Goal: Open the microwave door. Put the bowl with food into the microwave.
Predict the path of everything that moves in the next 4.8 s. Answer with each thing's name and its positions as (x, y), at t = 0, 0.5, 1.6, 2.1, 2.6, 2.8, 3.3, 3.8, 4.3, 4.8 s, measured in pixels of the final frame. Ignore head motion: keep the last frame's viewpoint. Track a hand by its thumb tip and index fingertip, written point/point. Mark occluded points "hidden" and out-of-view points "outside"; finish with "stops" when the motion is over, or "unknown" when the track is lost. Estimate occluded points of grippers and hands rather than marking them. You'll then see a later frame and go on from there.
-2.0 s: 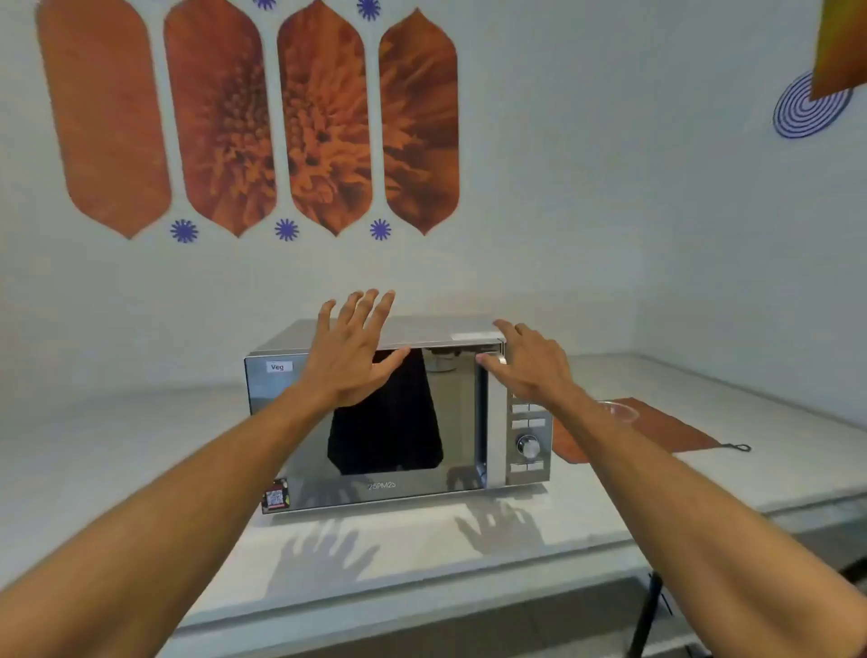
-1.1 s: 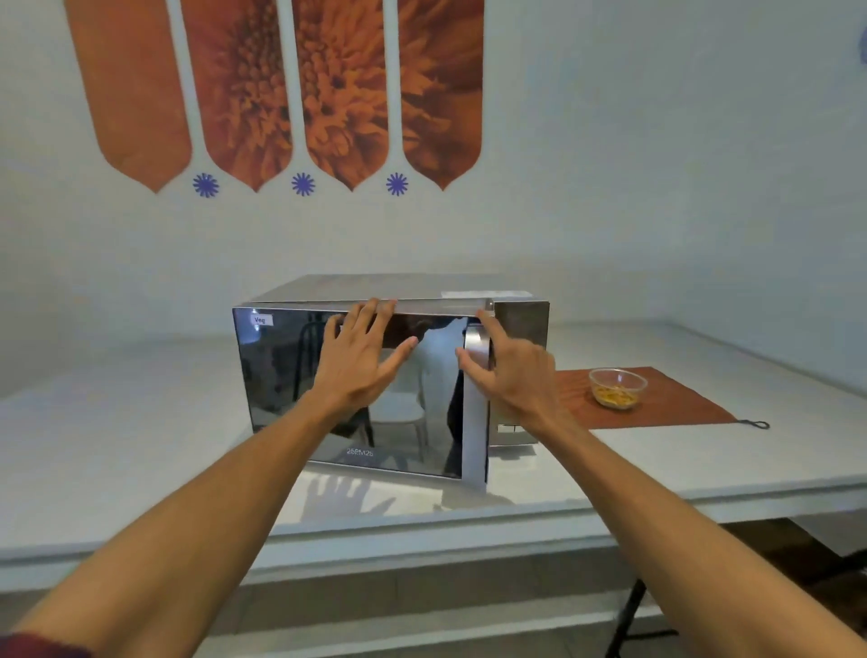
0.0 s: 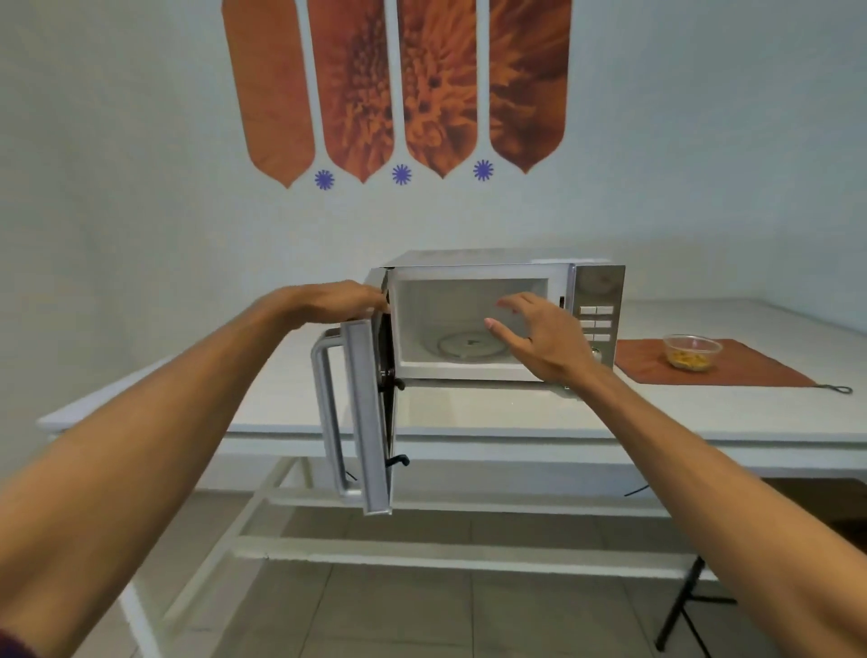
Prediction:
mirrored microwave door: (371, 393) (332, 374) stops
glass bowl with yellow food: (692, 353) (692, 353) (692, 353) (692, 353) (689, 353) (690, 353) (694, 337) (683, 343) (605, 353) (515, 337)
left hand: (388, 306)/(393, 316) (494, 298)/(455, 260) (699, 339)/(674, 317) (679, 332)/(662, 331) (670, 338)/(671, 343) (675, 338)/(671, 341) (670, 326)/(686, 328) (656, 326)/(675, 333) (576, 336)/(593, 338) (489, 326)/(502, 331)
right hand: (489, 319)/(498, 305) (546, 342)/(561, 307) (719, 336)/(726, 328) (722, 332)/(732, 335) (708, 336)/(695, 343) (706, 334)/(694, 341) (695, 328)/(700, 325) (678, 347)/(696, 324) (594, 366)/(621, 331) (509, 350)/(531, 319)

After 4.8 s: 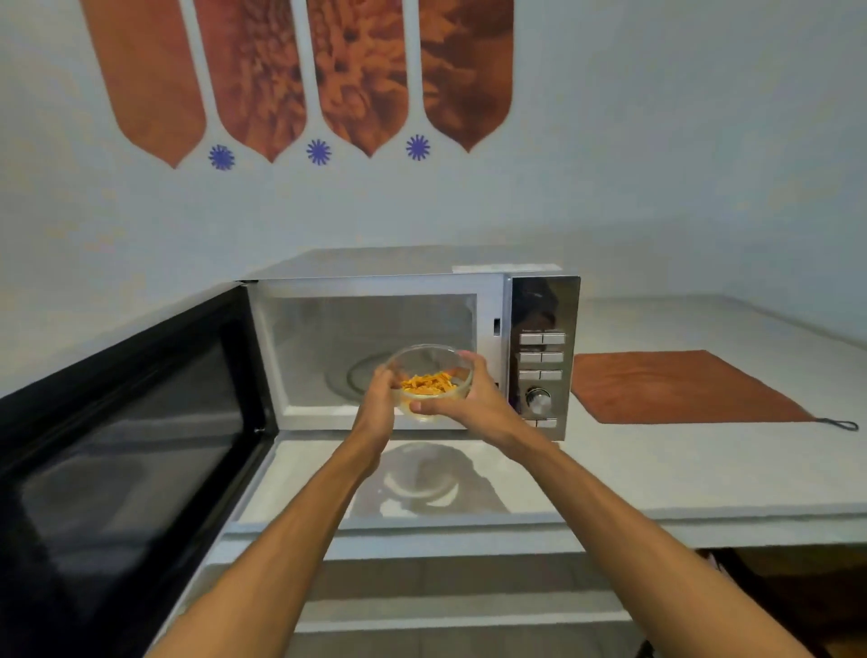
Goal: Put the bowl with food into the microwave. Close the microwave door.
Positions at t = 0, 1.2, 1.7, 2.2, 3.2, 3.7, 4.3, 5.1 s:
mirrored microwave door: (125, 464) (125, 464) (125, 464) (125, 464) (125, 464) (125, 464) (172, 471) (322, 426)
glass bowl with yellow food: (428, 383) (394, 360) (389, 358) (388, 362) (388, 362) (388, 362) (388, 362) hidden
left hand: (390, 368)/(413, 371) (367, 345)/(374, 352) (362, 345)/(373, 356) (362, 347)/(352, 341) (344, 373)/(311, 308) (230, 389)/(166, 294) (148, 408)/(121, 392) (328, 407)/(361, 312)
right hand: (414, 408)/(452, 354) (384, 367)/(419, 329) (381, 365)/(417, 328) (381, 367)/(415, 325) (361, 380)/(413, 300) (384, 378)/(430, 272) (393, 382)/(415, 258) (345, 437)/(372, 327)

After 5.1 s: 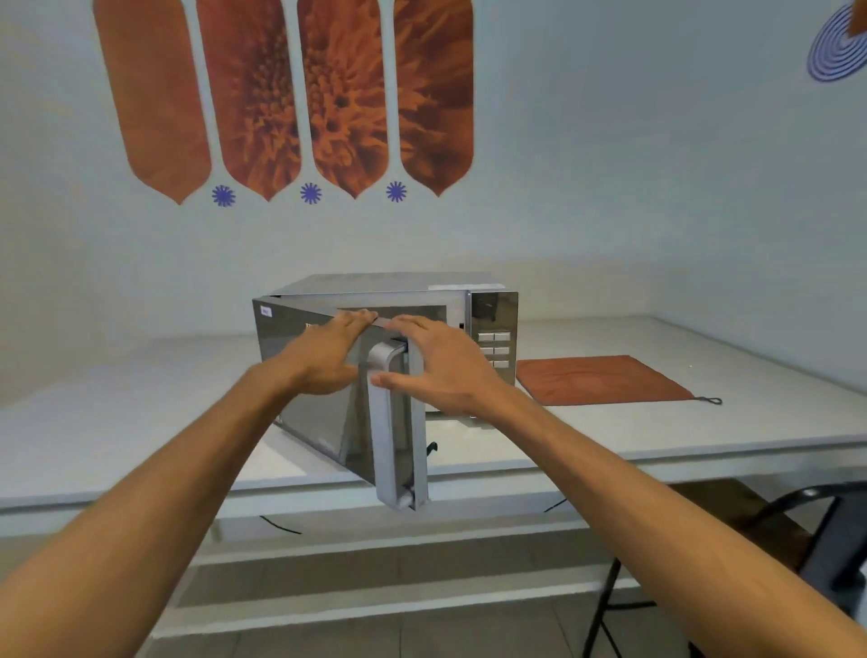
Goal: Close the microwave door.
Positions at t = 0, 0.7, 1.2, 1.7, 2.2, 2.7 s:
mirrored microwave door: (336, 399) (358, 375) (361, 361) (364, 360) stops
left hand: (353, 369)/(373, 310) (412, 355)/(417, 295) (424, 344)/(422, 289) stops
right hand: (374, 371)/(385, 315) (451, 339)/(448, 308) (463, 328)/(458, 296) (465, 325)/(459, 294) (464, 320)/(459, 293) (464, 317)/(459, 292)

